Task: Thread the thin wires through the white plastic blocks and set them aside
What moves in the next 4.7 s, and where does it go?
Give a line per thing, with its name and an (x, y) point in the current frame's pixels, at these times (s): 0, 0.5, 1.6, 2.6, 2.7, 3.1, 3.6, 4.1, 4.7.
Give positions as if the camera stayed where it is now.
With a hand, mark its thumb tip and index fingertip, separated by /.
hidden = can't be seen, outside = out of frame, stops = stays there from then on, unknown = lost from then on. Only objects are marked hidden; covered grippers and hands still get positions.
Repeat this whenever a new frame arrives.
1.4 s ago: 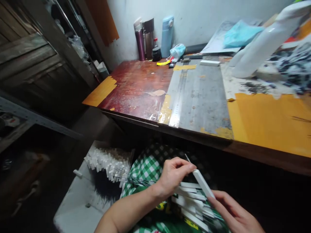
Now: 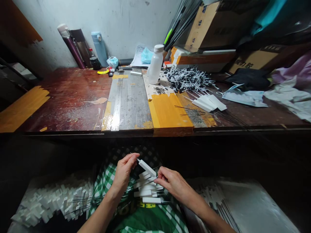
left hand: (136, 155)/(139, 155) (140, 157)/(139, 159) (135, 155)/(137, 155) (135, 156)/(138, 156) (136, 156)/(138, 155) (142, 159)/(138, 152) (132, 152)/(135, 151) stops
right hand: (156, 179)/(161, 182) (155, 172)/(154, 172) (155, 179)/(157, 184) (156, 178)/(161, 181) (156, 178)/(161, 181) (153, 181)/(153, 183) (156, 180)/(154, 185) (156, 180)/(155, 184) (156, 182)/(161, 184)

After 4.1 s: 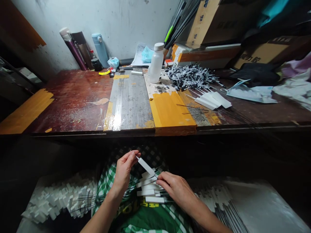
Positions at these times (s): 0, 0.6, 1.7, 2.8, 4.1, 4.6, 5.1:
left hand: (135, 152)/(138, 152) (136, 153)/(139, 152) (134, 152)/(138, 151) (138, 157)/(139, 152) (133, 152)/(137, 151) (137, 154)/(138, 151) (145, 158)/(137, 148)
right hand: (158, 180)/(158, 184) (158, 181)/(164, 184) (158, 181)/(159, 185) (156, 185)/(164, 188) (158, 183)/(163, 186) (159, 179)/(164, 183) (158, 181)/(155, 186)

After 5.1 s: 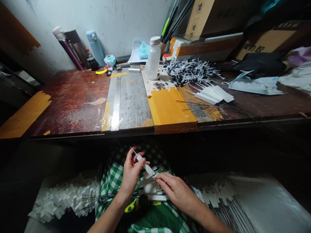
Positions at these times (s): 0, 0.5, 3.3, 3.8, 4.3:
left hand: (144, 157)/(137, 147) (132, 150)/(136, 149) unknown
right hand: (159, 180)/(156, 185) (159, 179)/(159, 183) outside outside (199, 172)/(189, 161)

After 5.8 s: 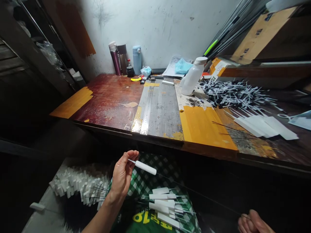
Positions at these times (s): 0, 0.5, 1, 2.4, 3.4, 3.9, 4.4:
white plastic block with thin wire: (146, 168) (148, 169) (153, 170) (167, 182) (166, 180) (164, 180) (163, 180)
left hand: (126, 152)/(132, 152) (129, 154)/(136, 154) (138, 158)/(142, 164) (157, 165)/(159, 168) (164, 173)/(159, 164) (158, 166)/(159, 163) (154, 162)/(157, 163)

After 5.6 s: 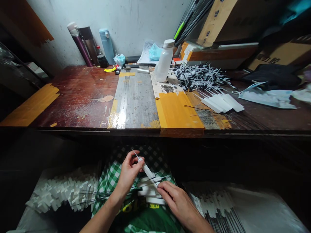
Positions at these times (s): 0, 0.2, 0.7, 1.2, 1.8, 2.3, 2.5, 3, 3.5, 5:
white plastic block with thin wire: (146, 168) (146, 168) (144, 170) (147, 169) (152, 173) stops
left hand: (145, 159)/(139, 153) (144, 160)/(140, 153) (132, 152)/(135, 151) (133, 153)/(137, 153) (145, 161)/(145, 164) (141, 158)/(145, 157) (142, 157)/(145, 157) (143, 159)/(147, 159) (145, 161)/(147, 158) (142, 157)/(146, 158)
right hand: (159, 188)/(159, 194) (161, 189)/(158, 194) (160, 191)/(163, 196) (161, 189)/(166, 194) (156, 182)/(155, 180) (157, 181)/(160, 195) (161, 184)/(160, 193) (160, 185)/(163, 192) (160, 185)/(166, 190) (163, 188)/(169, 192)

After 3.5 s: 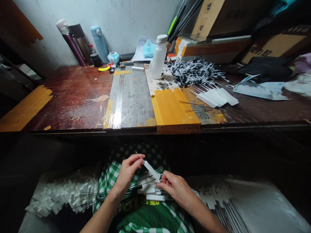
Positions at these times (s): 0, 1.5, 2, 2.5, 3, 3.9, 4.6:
right hand: (159, 183)/(165, 187) (162, 185)/(168, 189) (162, 182)/(167, 186) (162, 183)/(159, 189) (161, 185)/(162, 191) (160, 186)/(166, 191) (160, 184)/(159, 193)

